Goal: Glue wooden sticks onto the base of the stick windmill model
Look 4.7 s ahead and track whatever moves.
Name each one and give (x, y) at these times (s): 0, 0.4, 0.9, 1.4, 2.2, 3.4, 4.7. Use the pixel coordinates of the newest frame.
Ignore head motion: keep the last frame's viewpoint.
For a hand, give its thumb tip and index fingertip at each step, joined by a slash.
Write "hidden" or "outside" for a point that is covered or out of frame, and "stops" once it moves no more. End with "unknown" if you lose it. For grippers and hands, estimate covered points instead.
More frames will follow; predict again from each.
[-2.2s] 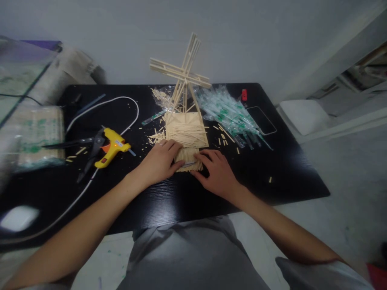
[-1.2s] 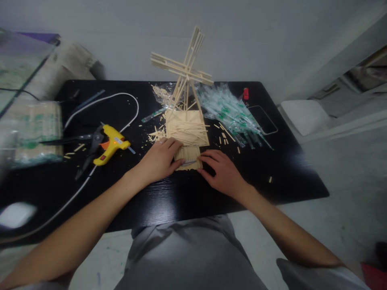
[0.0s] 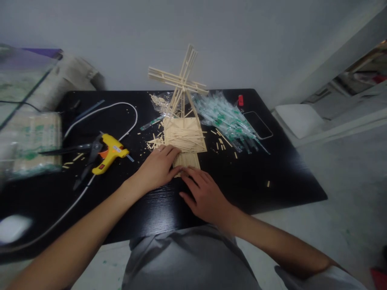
left hand: (182, 165)/(183, 153) (182, 165)/(182, 153) (180, 163)/(182, 152) (112, 144)/(104, 137) (168, 160)/(174, 153) (169, 163)/(176, 155) (170, 158)/(175, 153)
right hand: (182, 192)/(178, 176) (179, 191)/(178, 172) (176, 191)/(179, 171) (175, 190)/(177, 171) (183, 178)/(178, 173) stops

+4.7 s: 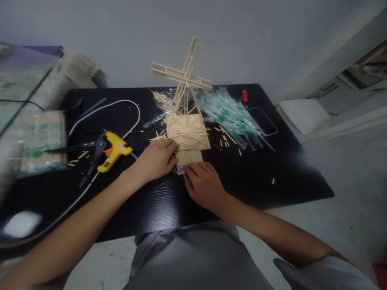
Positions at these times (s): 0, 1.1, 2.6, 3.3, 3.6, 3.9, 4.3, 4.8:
yellow hot glue gun: (116, 148) (118, 148) (140, 149) (145, 155) (148, 154) stops
left hand: (173, 155)/(179, 150) (118, 157)/(107, 151) (147, 155)/(149, 155) (147, 160)/(148, 157) (150, 158)/(149, 158) (152, 157)/(149, 157) stops
right hand: (185, 175)/(182, 170) (187, 174)/(183, 172) (180, 179)/(175, 162) (180, 177)/(175, 162) (180, 177)/(175, 162) (183, 180)/(175, 174) (182, 187)/(185, 189) (180, 195)/(194, 199)

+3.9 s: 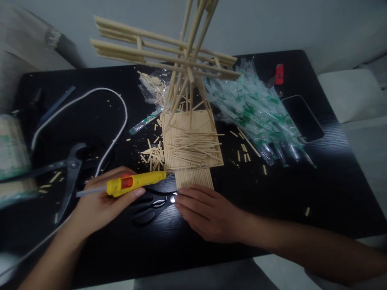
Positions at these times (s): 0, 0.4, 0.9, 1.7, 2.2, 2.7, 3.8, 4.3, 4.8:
yellow hot glue gun: (133, 182) (136, 181) (136, 181) (137, 183) (137, 183) (137, 182) (103, 176) (119, 188) (133, 190)
left hand: (142, 187)/(138, 185) (143, 186)/(139, 185) (144, 186)/(140, 185) (143, 188)/(140, 187) (144, 188)/(140, 188) (143, 188)/(139, 188) (111, 186)/(115, 180) (113, 190)/(112, 182) (114, 188)/(114, 188)
right hand: (186, 216)/(175, 207) (185, 233)/(188, 230) (182, 244)/(202, 243) (182, 240)/(199, 240) (182, 239)/(199, 239) (182, 240)/(200, 239) (182, 236)/(201, 238) stops

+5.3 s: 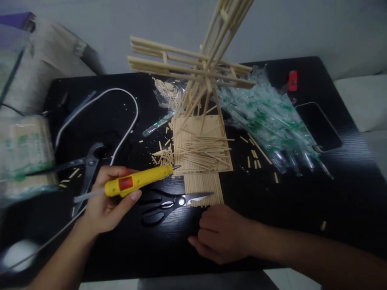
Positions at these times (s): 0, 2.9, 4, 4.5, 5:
yellow hot glue gun: (135, 180) (147, 192) (150, 191) stops
left hand: (138, 189)/(128, 176) (155, 192)/(152, 188) (158, 192)/(154, 186) stops

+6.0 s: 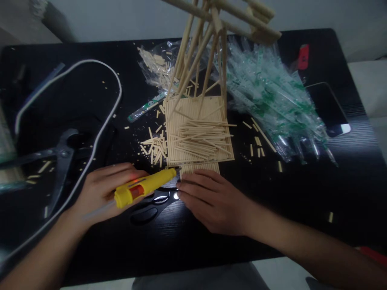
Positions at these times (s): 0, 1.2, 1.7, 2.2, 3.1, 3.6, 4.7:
yellow hot glue gun: (145, 186) (145, 187) (144, 186) (144, 186) (144, 186) (145, 187) (94, 145)
left hand: (149, 188)/(147, 178) (147, 190)/(146, 179) (146, 190)/(146, 179) (148, 189)/(146, 181) (146, 189)/(144, 179) (148, 190)/(146, 179) (94, 164)/(91, 146)

